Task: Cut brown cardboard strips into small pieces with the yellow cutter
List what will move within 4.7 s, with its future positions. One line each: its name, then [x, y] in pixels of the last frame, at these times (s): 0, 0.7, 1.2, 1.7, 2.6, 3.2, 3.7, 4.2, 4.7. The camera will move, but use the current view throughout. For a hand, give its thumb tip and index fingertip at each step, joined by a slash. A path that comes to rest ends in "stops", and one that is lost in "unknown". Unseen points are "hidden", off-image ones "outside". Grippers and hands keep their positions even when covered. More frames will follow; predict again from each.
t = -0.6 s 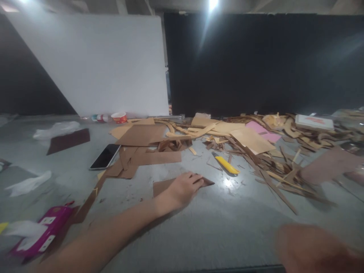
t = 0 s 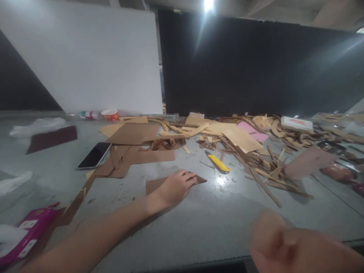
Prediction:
brown cardboard strip: [175, 184] [175, 184] [175, 185] [176, 185] [176, 184] [175, 183] [209, 215] [215, 189] [214, 176]
left hand: [191, 185]/[198, 183] [189, 186]/[196, 184] [191, 186]/[197, 183] [191, 186]/[196, 181] [191, 186]/[196, 181] [191, 186]/[195, 182] [191, 187]/[189, 192] [191, 187]/[194, 188] [186, 185]/[194, 180]

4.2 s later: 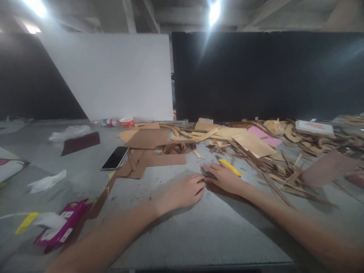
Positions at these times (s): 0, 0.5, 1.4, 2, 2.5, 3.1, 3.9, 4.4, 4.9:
brown cardboard strip: [227, 193] [227, 179] [219, 184] [229, 190] [229, 190] [229, 190] [229, 191] [232, 208] [232, 209]
left hand: [204, 189]/[207, 191] [198, 188]/[206, 183] [206, 187]/[203, 181] [207, 186]/[208, 183] [206, 183]/[207, 180] [207, 184]/[208, 183] [209, 180]/[205, 184] [212, 187]/[208, 193] [211, 187]/[207, 193]
right hand: [207, 178]/[202, 170] [208, 189]/[205, 190] [209, 189]/[214, 183] [209, 180]/[210, 185] [209, 179]/[210, 185] [208, 181]/[209, 188] [207, 179]/[211, 190] [206, 192]/[209, 197] [207, 196]/[213, 201]

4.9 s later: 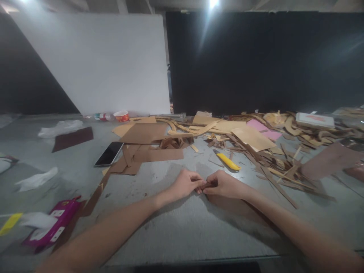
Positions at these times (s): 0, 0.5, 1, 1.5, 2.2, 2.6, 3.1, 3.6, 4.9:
brown cardboard strip: [229, 204] [235, 193] [225, 156] [224, 156] [210, 160] [205, 158] [210, 162] [207, 163] [207, 164]
left hand: [208, 183]/[204, 188] [207, 180]/[202, 187] [200, 168]/[197, 182] [204, 170]/[202, 184] [200, 167]/[199, 177] [197, 165]/[196, 174] [200, 167]/[199, 180] [203, 171]/[202, 182] [202, 172]/[201, 183]
right hand: [204, 191]/[209, 196] [209, 182]/[209, 189] [209, 173]/[207, 172] [200, 171]/[208, 182] [202, 167]/[206, 182] [204, 168]/[206, 181] [203, 169]/[205, 184] [201, 174]/[207, 187] [201, 175]/[207, 187]

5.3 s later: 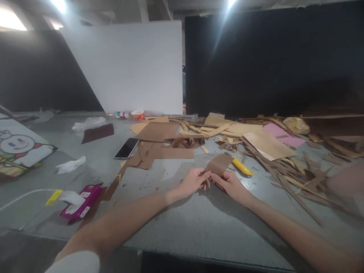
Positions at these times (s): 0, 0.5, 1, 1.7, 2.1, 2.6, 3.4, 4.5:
yellow cutter: [241, 167] [241, 167] [241, 167] [241, 167] hidden hidden hidden [214, 170]
left hand: [213, 171]/[209, 182] [215, 173]/[209, 182] [212, 169]/[210, 180] [209, 167]/[207, 179] [211, 169]/[207, 179] [200, 169]/[197, 171] [200, 178]/[208, 173] [201, 174]/[207, 169]
right hand: [211, 174]/[220, 187] [212, 172]/[217, 184] [214, 168]/[216, 182] [218, 169]/[219, 180] [227, 159]/[233, 170] [226, 163]/[229, 165] [242, 163]/[241, 160] [218, 182]/[212, 167]

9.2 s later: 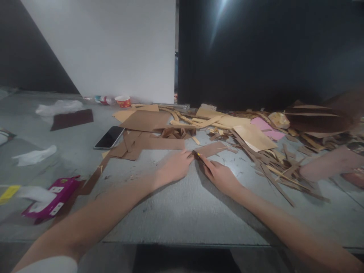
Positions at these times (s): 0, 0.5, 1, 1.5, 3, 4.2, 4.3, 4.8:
brown cardboard strip: [210, 149] [210, 149] [210, 149] [210, 150] [208, 158] [206, 161] [206, 161] [210, 157]
yellow cutter: [203, 161] [203, 161] [203, 162] [203, 162] [214, 150] [210, 151] [210, 151] [227, 145]
small brown cardboard piece: hidden hidden hidden hidden [193, 164] hidden hidden [181, 147]
left hand: [187, 163]/[194, 160] [188, 163]/[196, 159] [186, 164]/[196, 159] [187, 164]/[196, 160] [194, 164]/[195, 161] [178, 152]/[188, 151] [185, 159]/[197, 157] [187, 171]/[204, 168]
right hand: [205, 167]/[200, 155] [205, 166]/[200, 154] [204, 166]/[199, 154] [205, 166]/[198, 155] [222, 156]/[213, 146] [207, 157]/[207, 148] [207, 158]/[207, 148] [223, 150]/[226, 142]

